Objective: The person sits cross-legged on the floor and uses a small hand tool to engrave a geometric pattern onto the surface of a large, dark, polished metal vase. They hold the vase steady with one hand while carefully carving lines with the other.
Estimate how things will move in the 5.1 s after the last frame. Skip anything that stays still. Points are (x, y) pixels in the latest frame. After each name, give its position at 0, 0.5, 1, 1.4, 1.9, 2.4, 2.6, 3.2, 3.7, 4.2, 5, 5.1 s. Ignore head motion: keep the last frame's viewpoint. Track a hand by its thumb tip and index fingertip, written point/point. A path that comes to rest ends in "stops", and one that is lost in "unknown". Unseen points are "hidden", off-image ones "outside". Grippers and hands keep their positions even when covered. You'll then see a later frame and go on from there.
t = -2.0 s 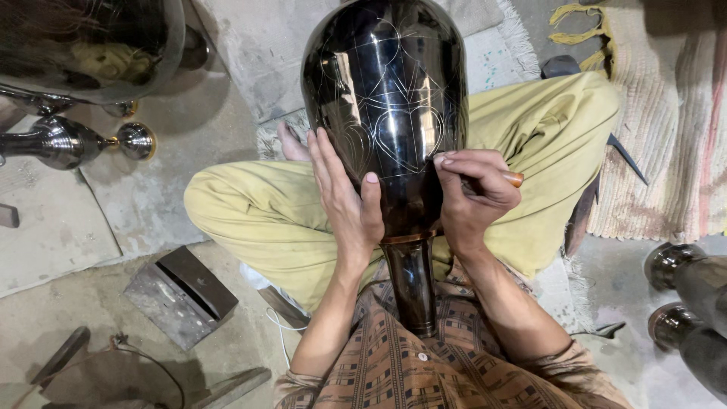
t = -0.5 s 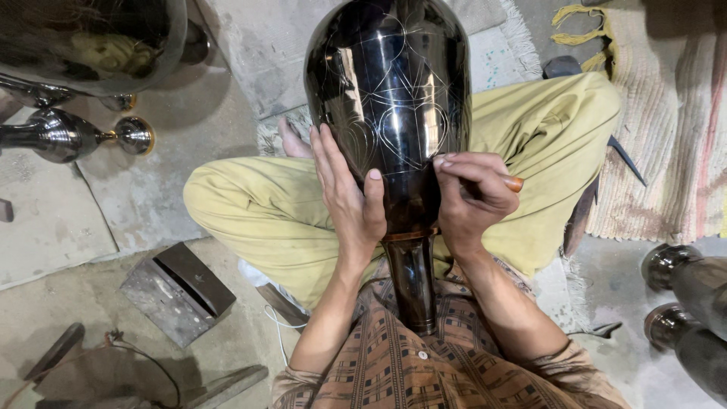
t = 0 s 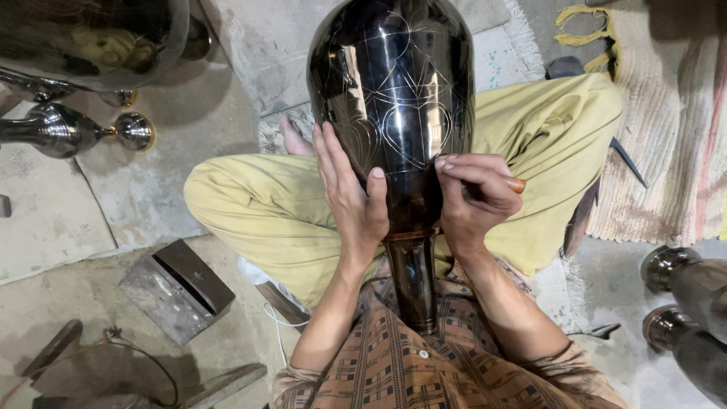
orange-handled engraving tool: (482, 174) (478, 176) (483, 171) (518, 182) (500, 139) (477, 113) (477, 114) (471, 115) (470, 116) (467, 114) stops
right hand: (438, 161)/(446, 168) (434, 165)/(442, 172) (440, 164)/(447, 169) (489, 187)/(498, 181) (466, 135)/(479, 117) (442, 106)/(450, 98) (443, 107)/(449, 101) (437, 111)/(439, 106) (430, 116)/(436, 110) stops

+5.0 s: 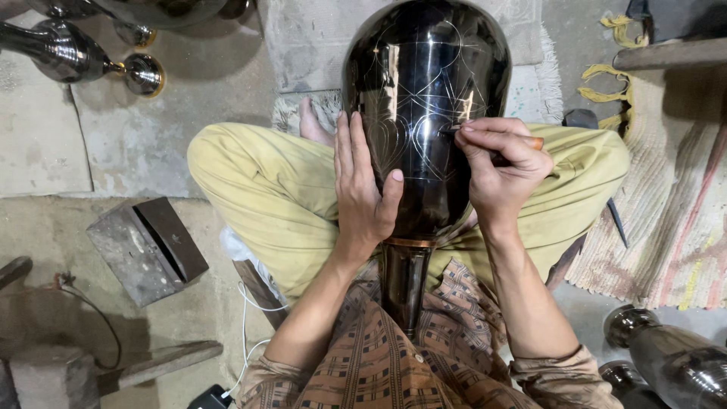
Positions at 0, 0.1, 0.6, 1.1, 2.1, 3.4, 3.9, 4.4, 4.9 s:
large dark polished metal vase: (421, 127) (422, 127) (421, 125) (421, 126) (431, 128) (434, 127) (438, 130) stops
orange-handled engraving tool: (496, 135) (497, 136) (497, 135) (496, 133) (500, 132) (501, 145) (518, 106) stops
left hand: (395, 170)/(351, 115) (397, 170)/(351, 116) (397, 172)/(350, 115) (395, 170)/(351, 115) (402, 170)/(355, 115) (402, 167)/(356, 114) (406, 172)/(359, 119) stops
right hand: (461, 134)/(466, 132) (460, 134)/(467, 130) (463, 134)/(467, 132) (459, 134)/(465, 134) (465, 137)/(467, 139) (465, 158)/(468, 159) (484, 117)/(495, 103) (475, 117)/(483, 110) (478, 116)/(484, 113)

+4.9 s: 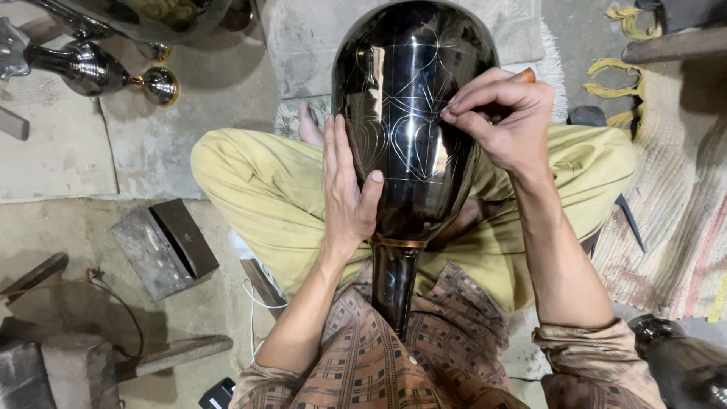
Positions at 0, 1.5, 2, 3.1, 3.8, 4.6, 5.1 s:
orange-handled engraving tool: (487, 95) (496, 125) (493, 145) (488, 159) (483, 169) (481, 178) (486, 164)
right hand: (450, 110)/(454, 107) (460, 129)/(470, 128) (457, 137)/(468, 140) (454, 149)/(462, 154) (447, 156)/(455, 164) (443, 166)/(451, 173) (450, 153)/(455, 155)

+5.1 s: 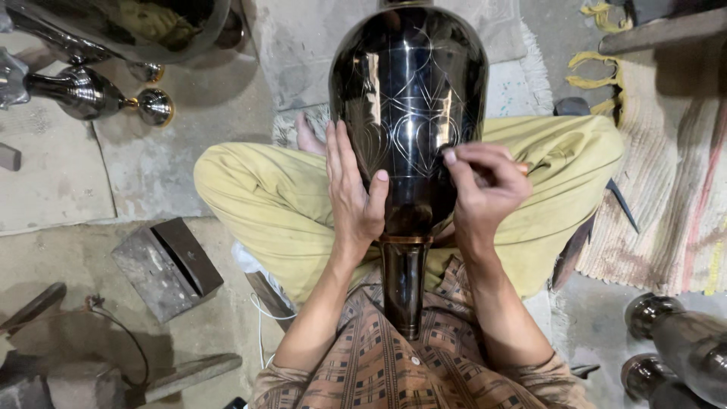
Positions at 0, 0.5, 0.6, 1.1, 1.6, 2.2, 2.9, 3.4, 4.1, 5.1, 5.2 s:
orange-handled engraving tool: (485, 160) (478, 131) (479, 132) (475, 134) (472, 132) (472, 130) (474, 130) (475, 130) (476, 134) (482, 129) (484, 112)
right hand: (450, 153)/(455, 154) (444, 121)/(453, 121) (445, 122)/(454, 122) (439, 125)/(446, 125) (434, 127)/(441, 129) (435, 131)/(442, 135) (439, 134)/(442, 136) (440, 138)/(443, 141) (439, 143)/(444, 146) (449, 139)/(453, 140) (451, 125)/(454, 120)

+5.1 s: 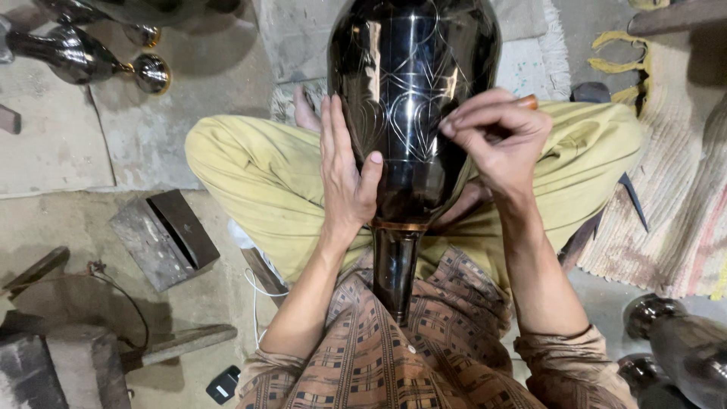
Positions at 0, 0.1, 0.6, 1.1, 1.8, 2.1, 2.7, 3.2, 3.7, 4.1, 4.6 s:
orange-handled engraving tool: (488, 114) (492, 95) (486, 74) (489, 76) (501, 93) (500, 97) (498, 116) (496, 126) (494, 136) (493, 141) (490, 146)
right hand: (451, 122)/(455, 124) (455, 107)/(459, 102) (446, 94)/(450, 90) (448, 93)/(454, 93) (461, 100)/(464, 102) (458, 103)/(465, 105) (456, 114)/(467, 118) (455, 120)/(466, 125) (456, 124)/(464, 131) (454, 129)/(462, 138) (451, 136)/(461, 144)

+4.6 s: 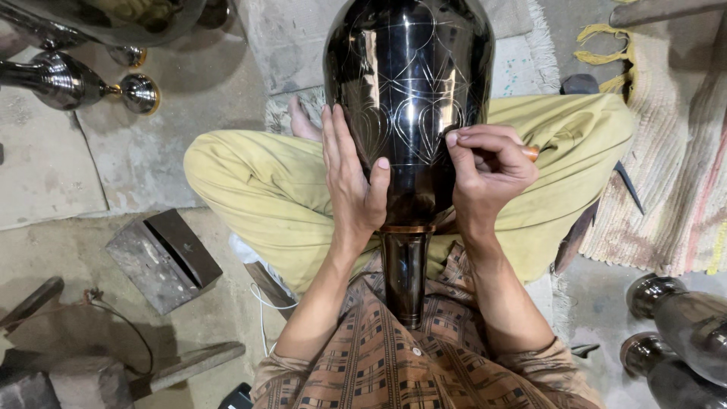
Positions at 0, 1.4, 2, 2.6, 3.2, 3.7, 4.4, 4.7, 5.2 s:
large dark polished metal vase: (409, 112) (399, 116) (395, 110) (393, 109) (393, 108) (393, 109) (395, 110) (406, 113) (413, 111)
orange-handled engraving tool: (491, 143) (474, 111) (475, 114) (467, 111) (462, 108) (461, 107) (484, 92) (510, 98) (502, 111)
right hand: (451, 136)/(462, 144) (438, 106)/(448, 96) (440, 103)/(445, 100) (430, 102)/(433, 99) (425, 102)/(426, 96) (424, 102)/(423, 97) (448, 90)/(454, 82) (478, 92)/(490, 84) (469, 101)/(477, 94)

